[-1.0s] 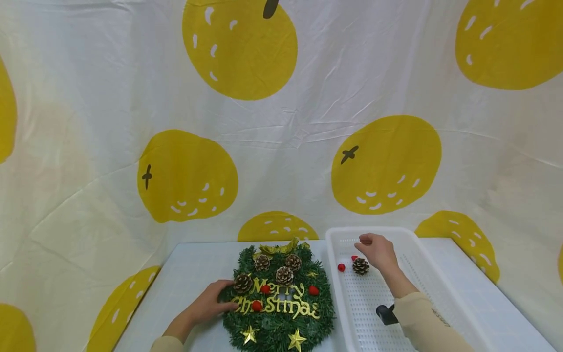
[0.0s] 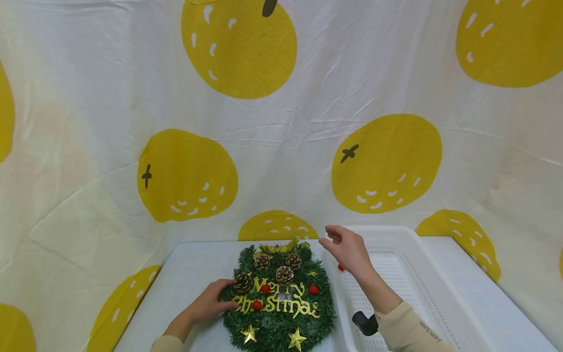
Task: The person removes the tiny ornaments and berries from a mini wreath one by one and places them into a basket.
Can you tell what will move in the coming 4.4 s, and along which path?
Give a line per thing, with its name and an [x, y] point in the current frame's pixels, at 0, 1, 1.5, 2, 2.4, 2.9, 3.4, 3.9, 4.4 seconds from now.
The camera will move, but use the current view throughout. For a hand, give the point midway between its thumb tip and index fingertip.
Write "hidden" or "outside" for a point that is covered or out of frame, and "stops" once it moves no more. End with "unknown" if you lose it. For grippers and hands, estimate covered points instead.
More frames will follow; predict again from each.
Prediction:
right hand: [322, 236] [297, 247] [290, 252] [282, 262] [277, 266] [264, 282] [253, 297] [250, 308] [249, 311]

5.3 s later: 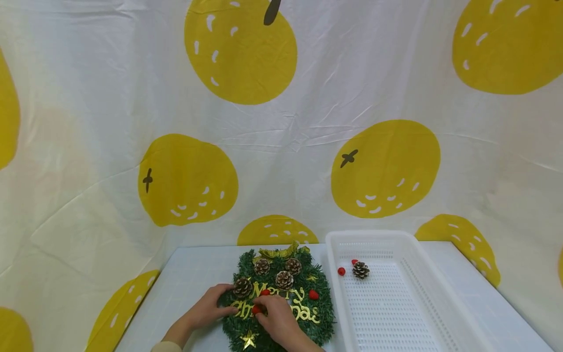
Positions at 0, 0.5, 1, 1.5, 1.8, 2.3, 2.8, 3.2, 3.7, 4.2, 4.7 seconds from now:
small red berry: [256, 310] [256, 308] [263, 287] [270, 267] [280, 258] [298, 247] [316, 240] [329, 238] [345, 241] [364, 249] [371, 260]
right hand: [251, 316] [250, 314] [256, 292] [265, 269] [276, 259] [295, 247] [313, 241] [326, 240] [345, 244] [365, 252] [373, 263]

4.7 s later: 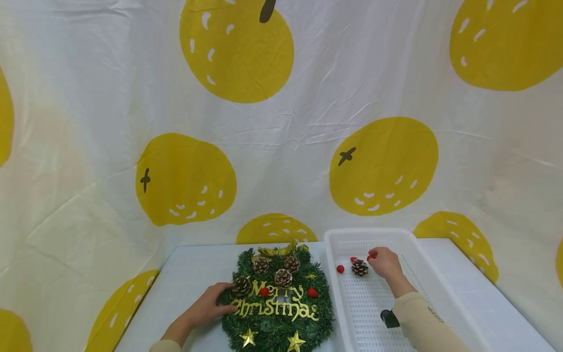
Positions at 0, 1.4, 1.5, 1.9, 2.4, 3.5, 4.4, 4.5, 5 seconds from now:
small red berry: [369, 258] [369, 270] stops
right hand: [372, 261] [372, 255] [371, 253] [357, 240] [328, 236] [287, 253] [269, 276] [267, 277] [265, 292]

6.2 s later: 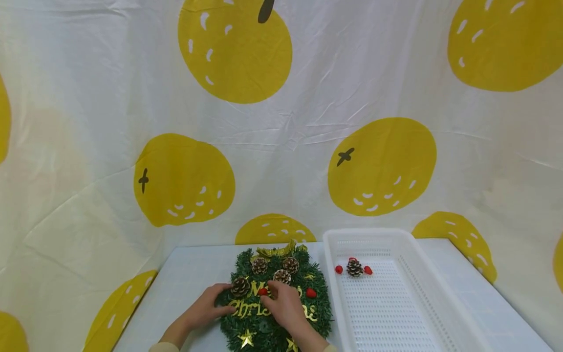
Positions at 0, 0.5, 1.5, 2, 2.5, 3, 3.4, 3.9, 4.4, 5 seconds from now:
small red berry: [263, 291] [262, 291] [261, 290] [260, 293] [261, 291] [261, 291] [262, 288] [264, 277] [271, 257] [290, 238]
right hand: [261, 294] [259, 292] [258, 291] [255, 298] [256, 296] [257, 295] [259, 291] [260, 280] [267, 260] [286, 240]

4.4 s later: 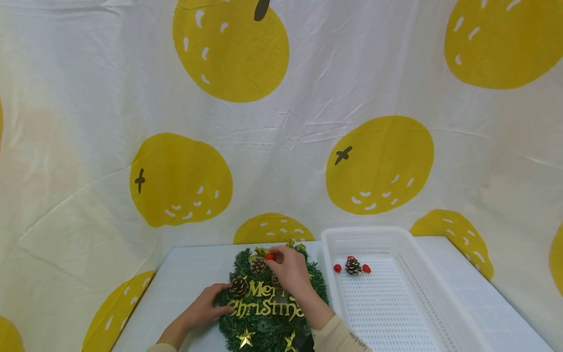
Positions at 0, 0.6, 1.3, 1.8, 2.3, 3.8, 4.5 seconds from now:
small red berry: [269, 257] [288, 237] [312, 230] [323, 229] [337, 230] [359, 252] hidden
right hand: [266, 260] [284, 240] [308, 233] [320, 232] [334, 233] [356, 260] [359, 258]

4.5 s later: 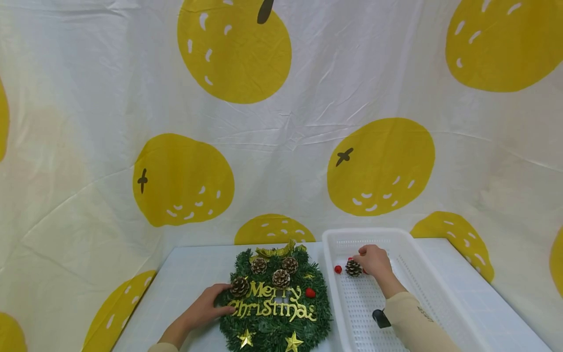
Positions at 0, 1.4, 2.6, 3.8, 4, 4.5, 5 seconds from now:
right hand: [359, 259] [340, 239] [303, 245] [281, 262] [280, 264] [274, 266] [266, 268]

